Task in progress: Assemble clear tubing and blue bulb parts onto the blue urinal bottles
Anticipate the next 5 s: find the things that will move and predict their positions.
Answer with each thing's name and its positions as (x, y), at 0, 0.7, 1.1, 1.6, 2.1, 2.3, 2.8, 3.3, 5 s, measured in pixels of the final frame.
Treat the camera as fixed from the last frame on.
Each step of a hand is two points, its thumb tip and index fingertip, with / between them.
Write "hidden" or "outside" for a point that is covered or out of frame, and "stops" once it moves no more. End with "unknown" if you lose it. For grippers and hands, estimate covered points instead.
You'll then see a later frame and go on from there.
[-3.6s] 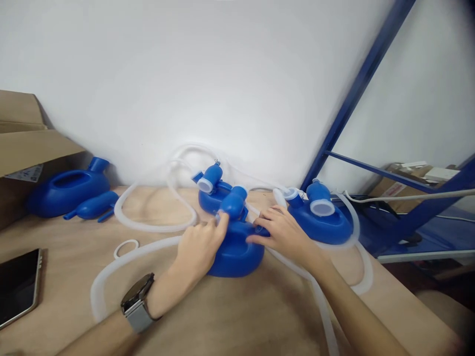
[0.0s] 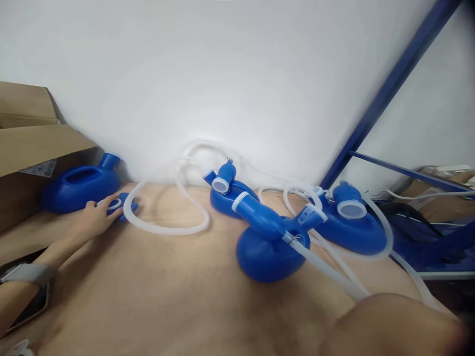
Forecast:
blue bulb part with handle: (117, 206) (203, 273) (244, 237) (273, 210) (270, 214) (277, 214) (281, 218) (300, 238) (316, 236)
white plastic ring: (114, 204) (180, 266) (219, 250) (235, 204) (246, 210) (249, 212) (248, 216) (252, 229) (278, 232)
left hand: (122, 202)/(119, 197) (184, 266)/(191, 248) (215, 259)/(210, 229) (238, 217)/(236, 186) (251, 232)/(249, 183) (252, 231)/(252, 181) (251, 233)/(252, 187) (252, 255)/(254, 200) (244, 263)/(257, 209)

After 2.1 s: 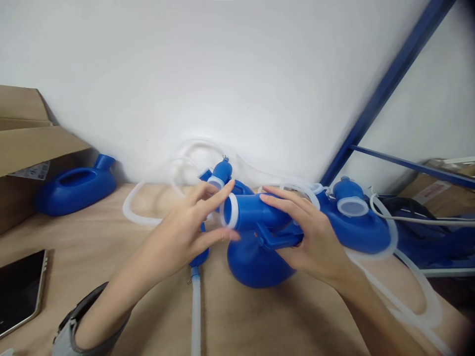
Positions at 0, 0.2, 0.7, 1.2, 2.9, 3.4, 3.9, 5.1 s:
blue bulb part with handle: (256, 214) (259, 214) (259, 218) (278, 240) (285, 235) (231, 253) (206, 262) (209, 274)
blue urinal bottle: (76, 190) (76, 190) (76, 190) (76, 190) (76, 190) (76, 190) (76, 190) (91, 187)
white plastic ring: (230, 211) (232, 212) (230, 217) (232, 230) (246, 230) (208, 251) (186, 263) (185, 280)
left hand: (241, 233)/(240, 181) (242, 233)/(242, 179) (241, 235)/(243, 185) (242, 258)/(245, 198) (233, 267)/(245, 209) unknown
right hand: (269, 229)/(258, 199) (273, 226)/(260, 196) (262, 241)/(262, 189) (276, 264)/(277, 213) (292, 222)/(271, 202) unknown

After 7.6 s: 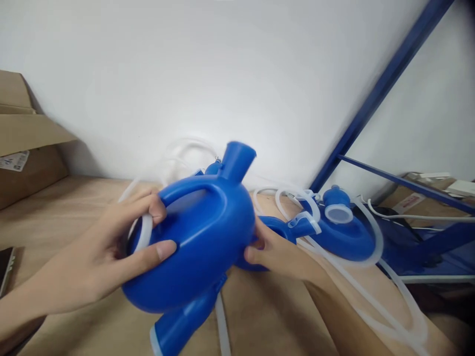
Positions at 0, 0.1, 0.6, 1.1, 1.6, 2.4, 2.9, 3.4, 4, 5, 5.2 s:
blue urinal bottle: (194, 240) (211, 235) (256, 226) (302, 248) (284, 260) hidden hidden hidden hidden hidden hidden
white plastic ring: (143, 233) (154, 241) (213, 219) (169, 205) (210, 224) (196, 236) (198, 242) (196, 262) (197, 266) (219, 254) (227, 252)
left hand: (179, 235)/(158, 232) (188, 241)/(168, 238) (247, 223)/(222, 225) (209, 211)/(201, 191) (227, 238)/(236, 184) (233, 263)/(242, 193) (233, 273)/(240, 200) (234, 271)/(256, 220) (235, 271)/(259, 221) (246, 261)/(238, 257) (253, 274)/(250, 248)
right hand: (247, 245)/(228, 203) (260, 235)/(234, 198) (274, 193)/(265, 184) (292, 244)/(281, 188) (283, 256)/(269, 192) (275, 260)/(259, 197) (279, 262)/(256, 213) (276, 270)/(244, 225) (276, 267)/(244, 226) (264, 282)/(239, 235) (263, 309)/(242, 247)

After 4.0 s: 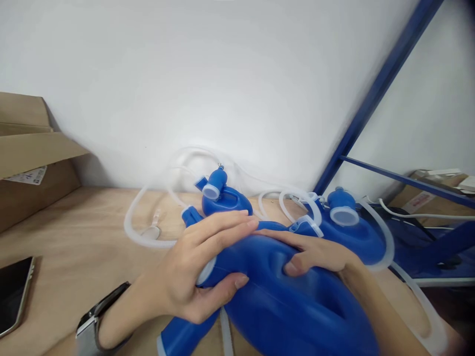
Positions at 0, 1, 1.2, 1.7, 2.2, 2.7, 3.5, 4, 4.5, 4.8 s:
blue bulb part with handle: (184, 334) (184, 334) (184, 334) (184, 334) (184, 334) (184, 334) (184, 334) (177, 284) (175, 264) (175, 259)
blue urinal bottle: (291, 297) (261, 314) (279, 317) (267, 309) stops
white plastic ring: (206, 270) (225, 259) (233, 257) (205, 245) (200, 263) (199, 267) (204, 260) (201, 262) stops
clear cap with strap: (151, 231) (151, 231) (151, 231) (163, 237) (175, 242) (187, 248) (206, 254) (185, 272) (169, 286) (170, 271)
left hand: (241, 275)/(261, 226) (251, 265)/(244, 261) (259, 278)/(255, 252) (162, 251)/(159, 237) (161, 238)/(159, 232) (196, 258)/(206, 250) (211, 275)/(219, 234) unknown
right hand: (281, 271)/(249, 231) (270, 286)/(244, 240) (271, 314)/(247, 252) (239, 284)/(230, 248) (242, 315)/(225, 259) (236, 309)/(224, 258) (235, 296)/(226, 244) (235, 293)/(224, 254) stops

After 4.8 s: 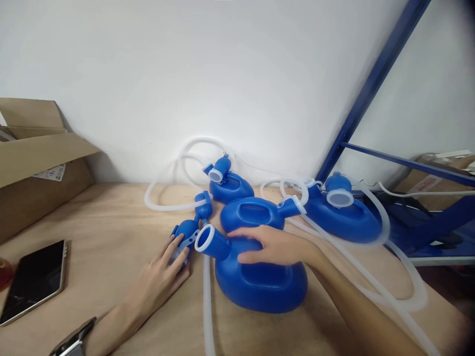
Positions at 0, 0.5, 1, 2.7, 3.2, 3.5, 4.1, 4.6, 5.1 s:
blue bulb part with handle: (183, 237) (198, 201) (248, 202) (252, 218) (260, 232) (247, 223) (253, 224) (256, 223) (255, 219)
white plastic ring: hidden (155, 198) (220, 196) (221, 213) (221, 257) (214, 232) (244, 232) (241, 233) hidden
clear cap with strap: (180, 249) (151, 194) (218, 194) (218, 213) (214, 218) (209, 224) (241, 230) (239, 230) hidden
left hand: (184, 262)/(189, 249) (172, 185)/(185, 177) (217, 171)/(226, 165) (209, 191)/(230, 163) unknown
right hand: (236, 261)/(226, 235) (248, 229)/(250, 175) (270, 187)/(250, 182) (287, 261)/(257, 211) (312, 237)/(256, 212) (262, 199)/(236, 202) (259, 207)/(246, 192) (264, 201)/(248, 205) (258, 209)/(246, 199)

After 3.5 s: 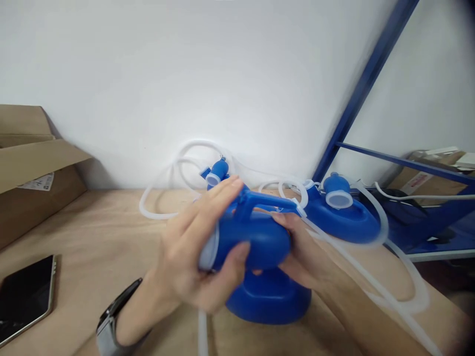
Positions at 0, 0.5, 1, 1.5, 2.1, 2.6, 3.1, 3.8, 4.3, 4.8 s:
blue bulb part with handle: (249, 240) (253, 238) (256, 238) (255, 232) (258, 234) (256, 231) (191, 207) (145, 256) (154, 256) (156, 252)
blue urinal bottle: (268, 295) (268, 295) (268, 295) (268, 295) (268, 295) (268, 295) (268, 295) (263, 284) stops
white plastic ring: (213, 247) (244, 244) (242, 247) hidden hidden hidden (164, 192) hidden hidden hidden
clear cap with strap: (208, 249) (240, 247) (238, 249) hidden hidden hidden (154, 195) hidden hidden hidden
clear flexible tubing: (349, 265) (349, 265) (349, 265) (349, 265) (349, 265) (349, 265) (349, 265) (349, 265) (349, 265) (331, 255)
left hand: (242, 245)/(250, 188) (255, 244)/(274, 207) (254, 242)/(284, 214) (251, 239)/(269, 232) (248, 234)/(257, 234) (248, 231)/(255, 228) (187, 192)/(192, 175) (169, 231)/(165, 227) (168, 236)/(171, 233) (175, 225)/(165, 230)
right hand: (262, 208)/(235, 210) (259, 216)/(245, 199) (264, 210)/(248, 213) (258, 219)/(245, 208) (259, 219)/(243, 215) (260, 217)/(245, 211) (250, 261)/(239, 211) (262, 292)/(239, 243) (307, 226)/(306, 217) unknown

